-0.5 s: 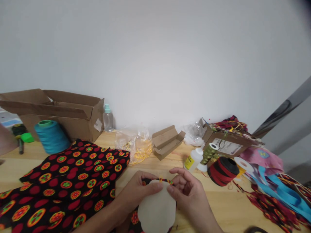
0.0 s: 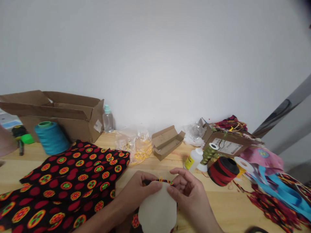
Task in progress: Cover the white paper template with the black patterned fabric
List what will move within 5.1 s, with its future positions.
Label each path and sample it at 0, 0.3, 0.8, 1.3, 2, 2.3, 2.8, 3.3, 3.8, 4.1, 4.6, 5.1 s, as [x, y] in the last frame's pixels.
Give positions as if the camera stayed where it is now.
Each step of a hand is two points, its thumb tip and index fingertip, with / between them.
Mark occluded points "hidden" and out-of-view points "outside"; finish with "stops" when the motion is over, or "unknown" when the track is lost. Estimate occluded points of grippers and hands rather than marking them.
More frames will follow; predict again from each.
white paper template on black patterned fabric: [157, 208] [158, 208] [160, 211] [159, 212] [160, 212] [160, 212] [160, 213] [160, 213] [159, 214] [159, 218] [160, 221] [161, 221]
left hand: [164, 182]/[160, 192] [165, 185]/[163, 189] [160, 188]/[162, 188] [159, 188]/[158, 192] [161, 189]/[159, 193] [156, 189]/[161, 189] [161, 187]/[159, 196] [163, 187]/[159, 195] [163, 190]/[160, 197] [163, 193]/[160, 203] [163, 196]/[161, 204] [160, 197]/[163, 201]
right hand: [167, 187]/[170, 173] [168, 186]/[171, 172] [166, 188]/[170, 174] [165, 190]/[168, 175] [166, 191]/[168, 176] [166, 190]/[168, 176] [166, 191]/[168, 176] [165, 191]/[168, 176] [164, 188]/[164, 179] [160, 192]/[160, 191] [160, 195]/[158, 193] [163, 194]/[159, 193]

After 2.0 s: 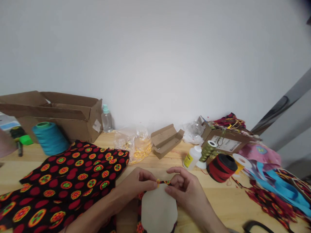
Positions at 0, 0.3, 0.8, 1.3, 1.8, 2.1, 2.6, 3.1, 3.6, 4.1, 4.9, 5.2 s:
white paper template on black patterned fabric: [159, 209] [159, 209] [159, 210] [159, 210] [158, 211] [159, 215] [159, 217] [160, 217] stops
left hand: [160, 186]/[158, 190] [156, 186]/[160, 187] [160, 185]/[158, 193] [162, 185]/[158, 193] [162, 187]/[159, 194] [162, 191]/[160, 200] [162, 194]/[160, 201] [159, 194]/[162, 198] [159, 193]/[160, 200] [160, 194]/[161, 200] [161, 195]/[162, 198] [162, 195]/[162, 197]
right hand: [165, 188]/[167, 173] [165, 187]/[167, 173] [165, 188]/[167, 173] [164, 188]/[167, 174] [163, 185]/[163, 177] [159, 189]/[159, 188] [160, 192]/[158, 191] [162, 191]/[158, 190] [161, 190]/[157, 190] [161, 192]/[158, 189] [161, 191]/[161, 186] [161, 193]/[160, 184]

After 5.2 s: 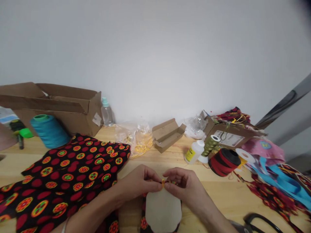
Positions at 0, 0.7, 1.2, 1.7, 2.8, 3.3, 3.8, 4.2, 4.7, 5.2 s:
white paper template on black patterned fabric: [163, 209] [165, 209] [166, 208] [165, 206] [163, 201] [162, 196] [160, 198] [160, 201] [160, 201] [163, 198]
left hand: [163, 188]/[164, 190] [163, 186]/[163, 190] [164, 188]/[164, 189] [165, 184]/[164, 186] [159, 180]/[160, 183] [157, 180]/[160, 183] [159, 178]/[159, 178] [160, 176]/[158, 180] [162, 179]/[158, 183] [160, 173]/[160, 172]
right hand: [163, 186]/[161, 177] [165, 185]/[163, 176] [165, 183]/[164, 174] [163, 184]/[163, 174] [164, 181]/[166, 171] [171, 172]/[169, 167] [168, 175]/[167, 167] [166, 176]/[165, 168] [166, 177]/[165, 169] [168, 174]/[168, 168]

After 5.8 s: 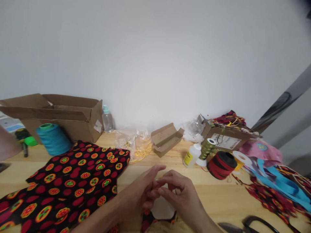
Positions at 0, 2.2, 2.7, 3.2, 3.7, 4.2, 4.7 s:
glue bottle with yellow label: [192, 155] [191, 155] [203, 165] [224, 183] [182, 153] [183, 183] [181, 196]
left hand: [156, 163]/[167, 167] [148, 203]/[148, 209] unknown
right hand: [158, 188]/[156, 185] [188, 156]/[193, 153] unknown

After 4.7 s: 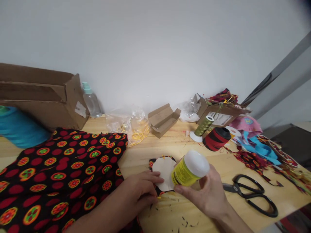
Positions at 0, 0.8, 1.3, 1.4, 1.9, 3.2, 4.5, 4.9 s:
glue bottle with yellow label: [190, 170] [188, 169] [187, 170] [188, 170] [188, 168] [204, 167] [191, 139] [192, 136]
left hand: [158, 198]/[159, 205] [158, 198]/[158, 203] [158, 199]/[157, 205] [158, 199]/[158, 204] [157, 198]/[158, 205] [157, 198]/[158, 204] [157, 199]/[157, 205] [155, 185]/[156, 192]
right hand: [175, 184]/[178, 169] [174, 184]/[179, 170] [173, 184]/[179, 170] [174, 184]/[180, 171] [173, 182]/[178, 171] [203, 153]/[196, 156] [191, 129]/[187, 137] [198, 127]/[190, 137]

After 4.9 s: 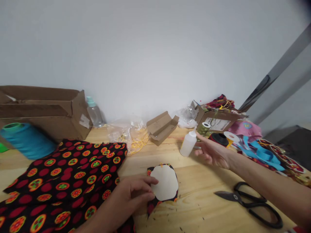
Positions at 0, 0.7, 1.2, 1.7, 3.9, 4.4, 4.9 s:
short yellow cord piece: hidden [173, 210] outside hidden [168, 219] stops
left hand: [152, 194]/[154, 201] [179, 216]/[176, 219] outside outside unknown
right hand: [194, 134]/[187, 144] [174, 210]/[170, 210] outside outside [172, 220]/[167, 214] [176, 214]/[173, 216] [174, 214]/[170, 215]

